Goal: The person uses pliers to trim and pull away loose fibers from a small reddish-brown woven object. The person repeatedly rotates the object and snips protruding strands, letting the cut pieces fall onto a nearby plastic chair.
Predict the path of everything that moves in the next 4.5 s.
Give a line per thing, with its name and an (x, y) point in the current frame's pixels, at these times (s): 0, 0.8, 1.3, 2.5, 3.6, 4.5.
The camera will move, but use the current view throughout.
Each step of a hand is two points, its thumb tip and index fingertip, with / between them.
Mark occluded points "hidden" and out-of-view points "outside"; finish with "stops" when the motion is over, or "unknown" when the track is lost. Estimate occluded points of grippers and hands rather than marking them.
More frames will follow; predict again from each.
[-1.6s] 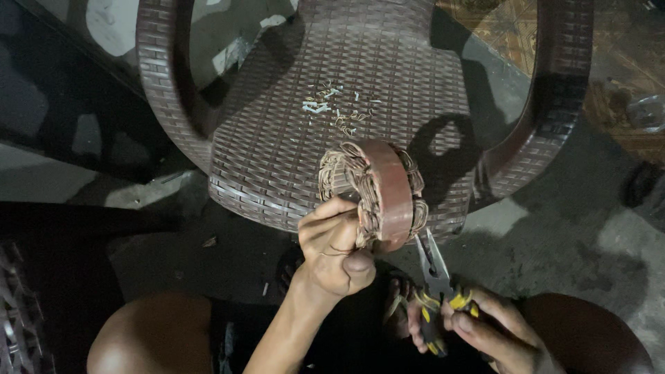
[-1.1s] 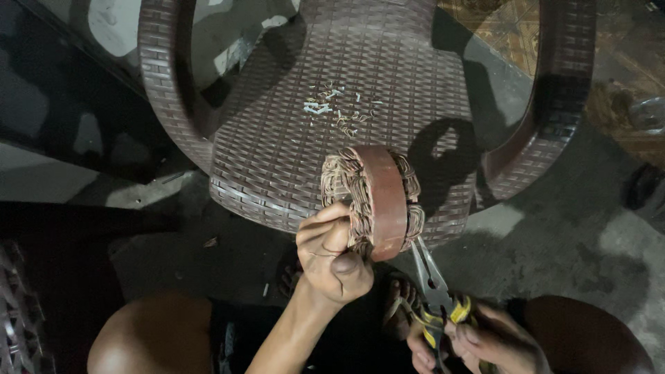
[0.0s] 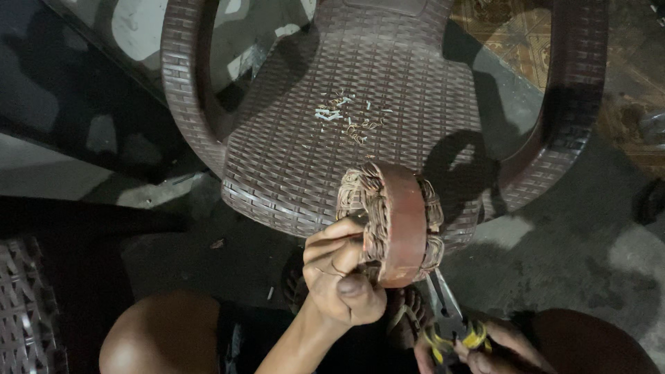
reddish-brown ring with woven strands: (392, 221) (401, 225) (410, 222) (415, 235) (410, 229) (394, 230)
yellow and black needle-nose pliers: (452, 330) (491, 317) (480, 302) (450, 301) (442, 300) (473, 298)
left hand: (351, 277)/(385, 239) (382, 261)/(387, 247) (404, 238)/(400, 233) (379, 194)/(386, 241) (366, 184)/(382, 229) (340, 192)/(340, 244)
right hand: (476, 351)/(434, 329) (481, 336)/(469, 303) (464, 314)/(459, 292) (437, 325)/(433, 327) (429, 323)/(422, 323) (470, 317)/(450, 283)

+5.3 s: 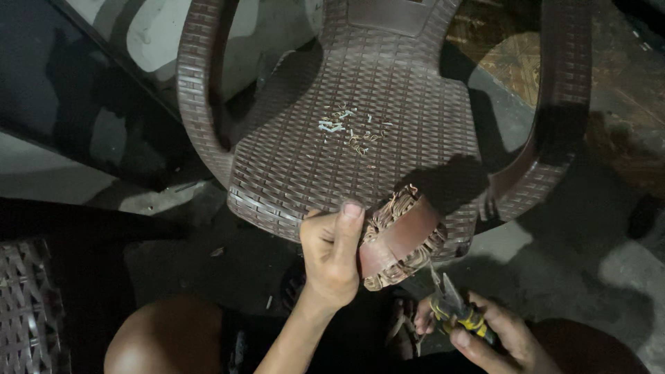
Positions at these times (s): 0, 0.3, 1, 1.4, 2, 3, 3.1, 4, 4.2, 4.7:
reddish-brown ring with woven strands: (401, 239) (401, 236) (405, 238) (395, 229) (380, 215) (377, 220) (377, 221) (373, 243) (375, 245) (379, 252)
yellow and black needle-nose pliers: (457, 312) (455, 313) (447, 316) (442, 321) (438, 307) (428, 309) (427, 310) (417, 345) (421, 348) (421, 350)
left hand: (352, 206)/(348, 255) (355, 199)/(357, 253) (364, 205)/(359, 255) (368, 215)/(365, 257) (380, 246)/(377, 256) (361, 247)/(369, 264) (361, 248)/(367, 267) (323, 279)/(360, 249) (331, 281)/(362, 250) (343, 276)/(358, 250)
right hand: (459, 332)/(439, 301) (456, 334)/(433, 303) (459, 331)/(427, 317) (460, 335)/(422, 330) (448, 310)/(430, 313) (426, 324)/(425, 355) (427, 325)/(425, 356) (421, 356)/(401, 366) (427, 355)/(406, 361) (432, 361)/(406, 359)

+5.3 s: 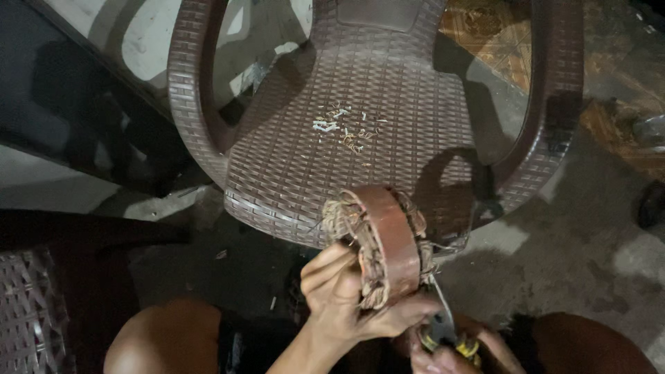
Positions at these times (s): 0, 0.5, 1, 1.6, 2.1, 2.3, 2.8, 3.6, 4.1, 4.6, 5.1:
reddish-brown ring with woven strands: (380, 244) (394, 225) (392, 227) (425, 247) (416, 243) (415, 240) (396, 227) (447, 256) (410, 229) (399, 227) (368, 197)
yellow and black needle-nose pliers: (445, 332) (460, 309) (458, 301) (509, 311) (475, 325) (479, 318) (458, 303) (525, 278) (486, 302) (464, 285) (410, 235)
left hand: (437, 314)/(359, 259) (443, 276)/(395, 253) (448, 266)/(393, 217) (474, 303)/(441, 231) (454, 307)/(426, 230) (455, 306)/(421, 232) (437, 277)/(401, 222) (476, 306)/(452, 244) (449, 277)/(423, 214) (442, 270)/(410, 207) (399, 217)/(375, 184)
right hand: (441, 350)/(417, 337) (434, 315)/(442, 285) (435, 291)/(453, 277) (483, 319)/(473, 297) (475, 345)/(454, 326) (471, 342)/(459, 308) (439, 322)/(439, 281) (500, 278)/(499, 258) (465, 303)/(485, 266) (445, 279)/(461, 250) (401, 233)/(412, 227)

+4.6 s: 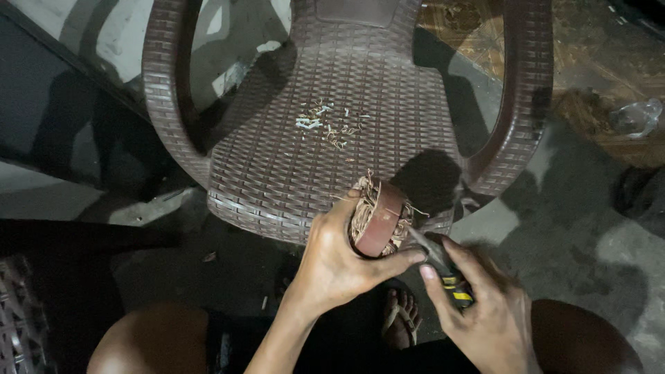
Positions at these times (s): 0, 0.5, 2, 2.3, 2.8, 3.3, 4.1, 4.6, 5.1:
reddish-brown ring with woven strands: (379, 218) (350, 191) (333, 197) (331, 196) (331, 192) (330, 190) (333, 195) stops
yellow and black needle-nose pliers: (447, 273) (395, 228) (384, 242) (377, 243) (381, 256) (377, 247) (374, 256) (379, 251) (379, 252)
left hand: (421, 258)/(390, 198) (381, 210)/(357, 177) (365, 225)/(346, 189) (364, 223)/(346, 195) (354, 215)/(336, 185) (306, 194)/(320, 185) (313, 200)/(325, 196) (324, 202)/(328, 198) (328, 201)/(335, 197)
right hand: (428, 268)/(443, 239) (386, 226)/(396, 219) (374, 244)/(382, 232) (357, 255)/(354, 249) (367, 259)/(368, 250) (376, 258)/(365, 248) (368, 268)/(367, 259) (370, 263)/(369, 255) (371, 262)/(369, 255)

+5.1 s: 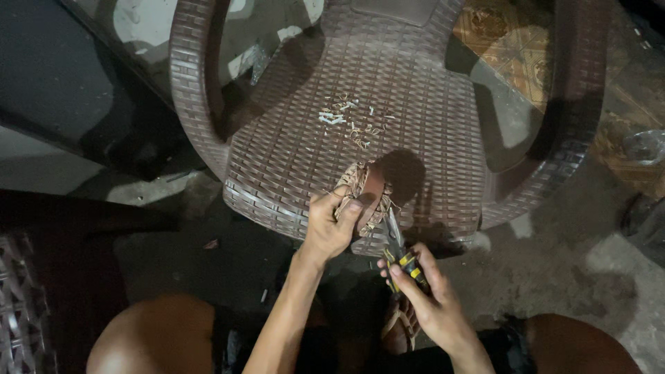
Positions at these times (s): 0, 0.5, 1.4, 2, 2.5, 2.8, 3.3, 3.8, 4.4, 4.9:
reddish-brown ring with woven strands: (365, 197) (363, 199) (376, 214) (379, 213) (382, 210) (384, 216) (377, 205) (376, 196) (377, 198) (381, 207)
yellow and black needle-nose pliers: (402, 258) (395, 254) (387, 259) (385, 252) (411, 267) (417, 278) (403, 258) (392, 257) (402, 260) (409, 262)
left hand: (360, 201)/(364, 197) (339, 191)/(343, 208) (337, 179)/(369, 190) (337, 176)/(373, 183) (337, 189)/(350, 225) (353, 198)/(351, 228) (347, 188)/(357, 203) (360, 170)/(357, 194) (361, 175)/(358, 201) (362, 179)/(363, 206)
right hand: (394, 267)/(390, 260) (383, 265)/(379, 270) (383, 272)/(373, 277) (386, 265)/(378, 278) (407, 287)/(387, 280) (407, 295)/(390, 286) (392, 273)/(382, 270) (382, 273)/(371, 267) (399, 279)/(384, 261) (423, 289)/(405, 255)

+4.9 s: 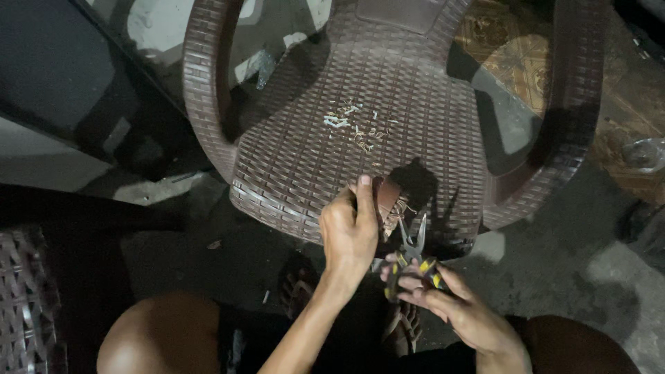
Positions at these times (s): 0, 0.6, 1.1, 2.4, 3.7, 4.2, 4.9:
reddish-brown ring with woven strands: (384, 206) (379, 197) stops
yellow and black needle-nose pliers: (412, 262) (427, 261) (425, 257) (431, 259) (419, 248) (414, 248) (407, 251)
left hand: (366, 179)/(367, 206) (376, 180)/(368, 189) (386, 191)/(370, 197) (388, 195)/(373, 201) (395, 190)/(371, 192) (379, 181)/(370, 213) (361, 183)/(375, 217)
right hand: (425, 289)/(407, 255) (420, 283)/(416, 247) (421, 278)/(417, 256) (425, 278)/(418, 253) (405, 262)/(409, 249) (402, 272)/(399, 241) (404, 290)/(387, 252)

